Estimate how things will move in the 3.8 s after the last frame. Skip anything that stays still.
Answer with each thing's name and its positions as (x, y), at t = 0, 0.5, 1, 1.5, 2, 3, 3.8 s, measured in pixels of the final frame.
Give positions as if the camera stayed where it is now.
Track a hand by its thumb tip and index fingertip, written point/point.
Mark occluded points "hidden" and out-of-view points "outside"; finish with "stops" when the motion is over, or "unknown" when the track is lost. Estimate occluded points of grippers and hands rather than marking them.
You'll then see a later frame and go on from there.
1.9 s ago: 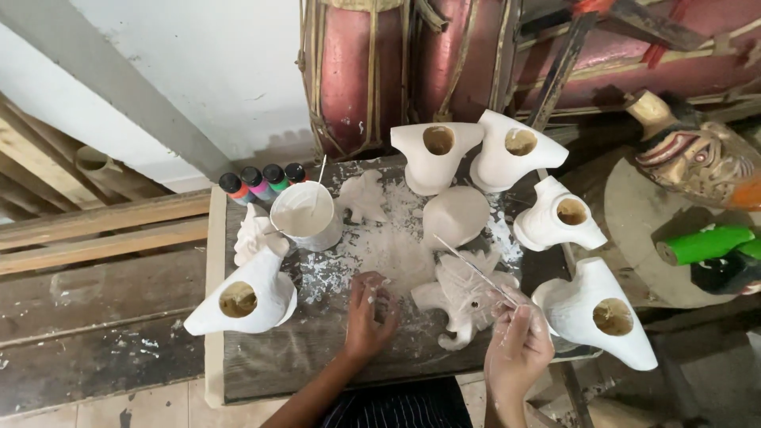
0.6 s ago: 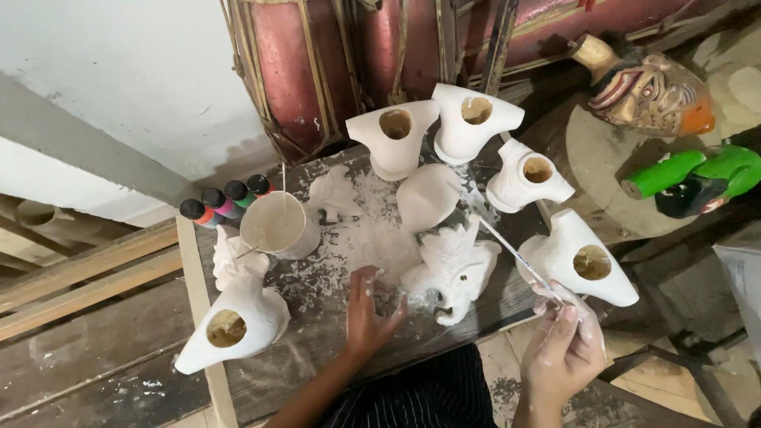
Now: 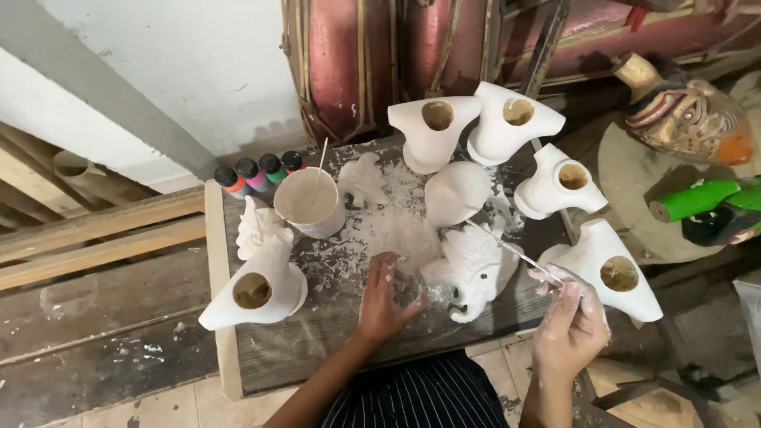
thin paint-covered brush: (514, 251) (345, 191) (415, 178) hidden hidden hidden hidden
left hand: (426, 292)/(399, 257) (428, 298)/(401, 258) (425, 294)/(395, 259) (399, 287)/(409, 272) (396, 280)/(419, 266) (321, 278)/(342, 276) (340, 263)/(313, 245)
right hand: (573, 283)/(554, 268) (362, 190)/(355, 186) (403, 195)/(390, 180) (529, 267)/(537, 235) (527, 271)/(534, 236) (436, 244)/(457, 207) (462, 254)/(457, 236)

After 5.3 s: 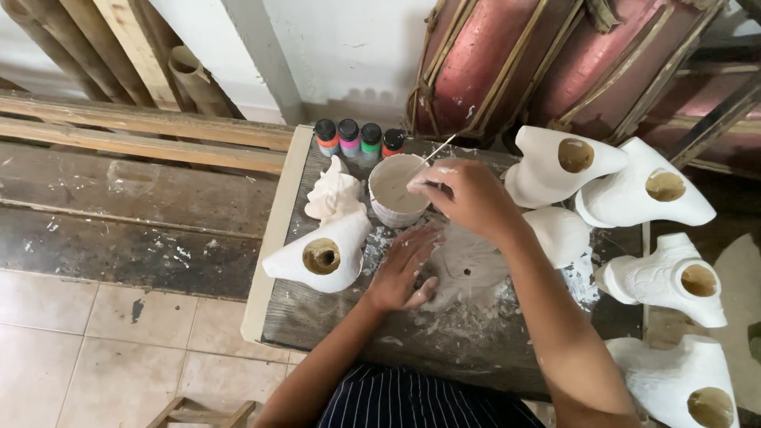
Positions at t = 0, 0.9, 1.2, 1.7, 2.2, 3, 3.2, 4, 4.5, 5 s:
thin paint-covered brush: (438, 174) (542, 252) (511, 273) (524, 272) (522, 270) (510, 274) (524, 267) (508, 265) (511, 260) (508, 267)
left hand: (437, 281)/(441, 242) (421, 294)/(429, 242) stops
right hand: (414, 189)/(414, 183) (601, 273)/(593, 270) (550, 295)/(544, 286) (565, 307)/(560, 293) (558, 302)/(553, 292) (540, 298)/(536, 291) (552, 293)/(542, 286) (534, 290)/(526, 283) (530, 278)/(523, 272) (538, 290)/(529, 286)

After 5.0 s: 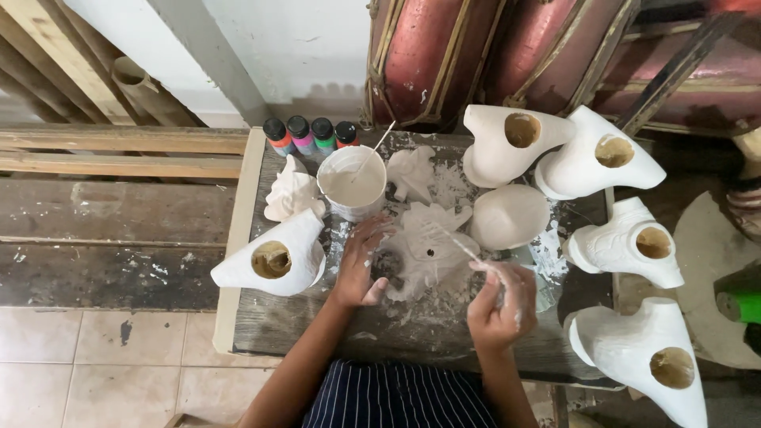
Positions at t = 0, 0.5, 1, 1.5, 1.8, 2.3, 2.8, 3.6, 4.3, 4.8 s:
thin paint-covered brush: (466, 250) (471, 263) (478, 268) (473, 270) (465, 276) (474, 276) (453, 285) (484, 287) (475, 278) (479, 274)
right hand: (496, 270)/(488, 266) (498, 282)/(497, 278) (510, 290)/(508, 284) (506, 292)/(502, 287) (501, 298)/(491, 293) (512, 303)/(506, 297) (487, 310)/(485, 305) (526, 317)/(512, 307) (517, 310)/(509, 303) (523, 303)/(512, 297)

